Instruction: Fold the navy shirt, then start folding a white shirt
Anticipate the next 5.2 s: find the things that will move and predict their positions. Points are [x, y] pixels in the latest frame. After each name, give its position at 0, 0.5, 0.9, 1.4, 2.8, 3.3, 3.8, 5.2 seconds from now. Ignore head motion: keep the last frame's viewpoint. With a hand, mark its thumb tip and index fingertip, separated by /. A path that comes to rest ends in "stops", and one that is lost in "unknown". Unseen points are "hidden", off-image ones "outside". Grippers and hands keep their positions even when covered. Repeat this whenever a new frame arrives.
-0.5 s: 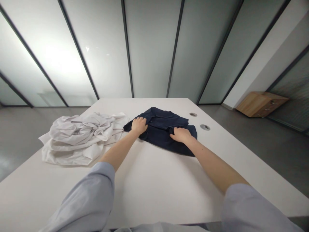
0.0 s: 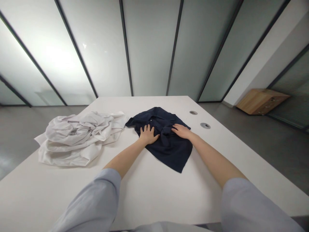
navy button-up shirt: [163, 135] [157, 132] [158, 127] [156, 127] [158, 130] [159, 134] [159, 138] [158, 157]
left hand: [159, 134]/[153, 127] [149, 129]/[146, 129] [152, 133]/[149, 124] [146, 142]/[147, 126] [149, 131]/[144, 126] [151, 135]/[143, 132] [148, 128]/[145, 124] [150, 120]/[147, 116]
right hand: [172, 129]/[171, 126] [170, 131]/[168, 131] [172, 127]/[174, 124] [174, 123]/[176, 121] [174, 129]/[172, 127] [175, 138]/[178, 131] [169, 130]/[172, 124] [163, 119]/[163, 117]

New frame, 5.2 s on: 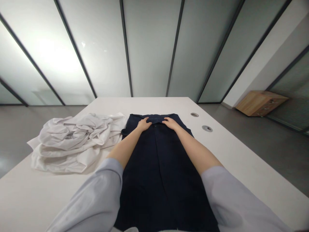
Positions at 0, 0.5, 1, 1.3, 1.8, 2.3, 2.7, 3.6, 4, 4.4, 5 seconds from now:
left hand: [151, 123]/[148, 118] [151, 115]/[150, 110] [153, 132]/[150, 128] [152, 133]/[149, 128] [138, 130]/[137, 126] [139, 121]/[137, 118] unknown
right hand: [163, 121]/[163, 119] [168, 112]/[165, 111] [172, 129]/[172, 127] [180, 121]/[180, 123] [172, 127]/[171, 123] [168, 131]/[168, 127] [167, 131]/[171, 125] [168, 129]/[173, 125] [169, 129]/[173, 125] [173, 126]/[177, 124] [188, 124]/[191, 123]

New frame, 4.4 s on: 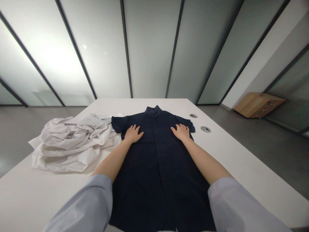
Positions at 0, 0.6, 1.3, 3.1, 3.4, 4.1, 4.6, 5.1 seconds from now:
navy button-up shirt: [157, 157] [158, 157] [158, 157] [155, 159] [155, 159] [156, 158] [156, 164] [156, 165]
right hand: [173, 127]/[177, 125] [187, 125]/[190, 124] [177, 120]/[176, 114] [166, 130]/[166, 126] [166, 130]/[166, 127] [166, 129]/[169, 125] [166, 128]/[166, 126] [165, 134]/[166, 129]

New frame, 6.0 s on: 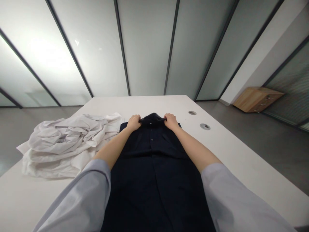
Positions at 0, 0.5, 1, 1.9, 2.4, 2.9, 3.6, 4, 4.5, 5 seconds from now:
navy button-up shirt: [154, 166] [154, 171] [155, 163] [154, 144] [153, 137] [153, 132] [154, 132] [153, 132] [153, 131] [154, 129]
left hand: [139, 123]/[140, 120] [146, 132]/[142, 126] [152, 134]/[145, 128] [151, 132]/[143, 127] [147, 127]/[142, 123] [146, 130]/[141, 125] [138, 138]/[139, 138] [138, 138]/[140, 134] [136, 138]/[138, 136] [147, 142]/[141, 132]
right hand: [166, 121]/[163, 119] [156, 132]/[159, 125] [156, 126]/[160, 120] [154, 123]/[157, 118] [156, 131]/[161, 126] [158, 126]/[160, 122] [167, 135]/[165, 133] [167, 135]/[165, 133] [169, 136]/[166, 134] [162, 137]/[164, 131]

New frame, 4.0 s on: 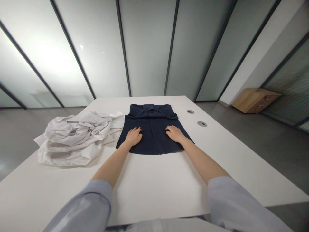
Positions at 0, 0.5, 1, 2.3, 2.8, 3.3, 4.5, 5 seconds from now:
navy button-up shirt: [154, 129] [154, 128] [154, 126] [152, 123] [152, 121] [157, 131] [155, 136] [156, 138]
left hand: [140, 135]/[141, 131] [138, 134]/[140, 133] [148, 137]/[142, 130] [140, 136]/[142, 132] [133, 131]/[136, 129] [131, 123]/[135, 124] [132, 114]/[130, 115] [147, 120]/[148, 115]
right hand: [167, 132]/[165, 130] [169, 132]/[166, 131] [162, 134]/[164, 129] [170, 132]/[165, 129] [177, 130]/[171, 127] [180, 124]/[178, 125] [177, 114]/[175, 115] [166, 121]/[164, 116]

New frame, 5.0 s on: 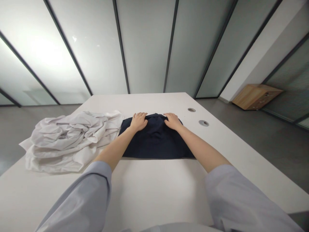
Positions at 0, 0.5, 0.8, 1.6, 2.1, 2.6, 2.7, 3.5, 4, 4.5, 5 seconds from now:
left hand: [145, 119]/[147, 114] [146, 131]/[144, 122] [144, 128]/[139, 124] [146, 124]/[147, 120] [145, 115]/[148, 115] [146, 118]/[148, 119] [146, 117]/[147, 118] [152, 121]/[150, 116] [144, 122]/[142, 120] [144, 122]/[140, 119] [146, 127]/[141, 122]
right hand: [166, 120]/[163, 115] [163, 130]/[162, 122] [166, 127]/[166, 123] [165, 122]/[161, 120] [161, 112]/[158, 113] [158, 115]/[158, 117] [158, 111]/[157, 113] [164, 122]/[164, 115] [177, 122]/[178, 124] [179, 119]/[180, 117] [179, 132]/[178, 130]

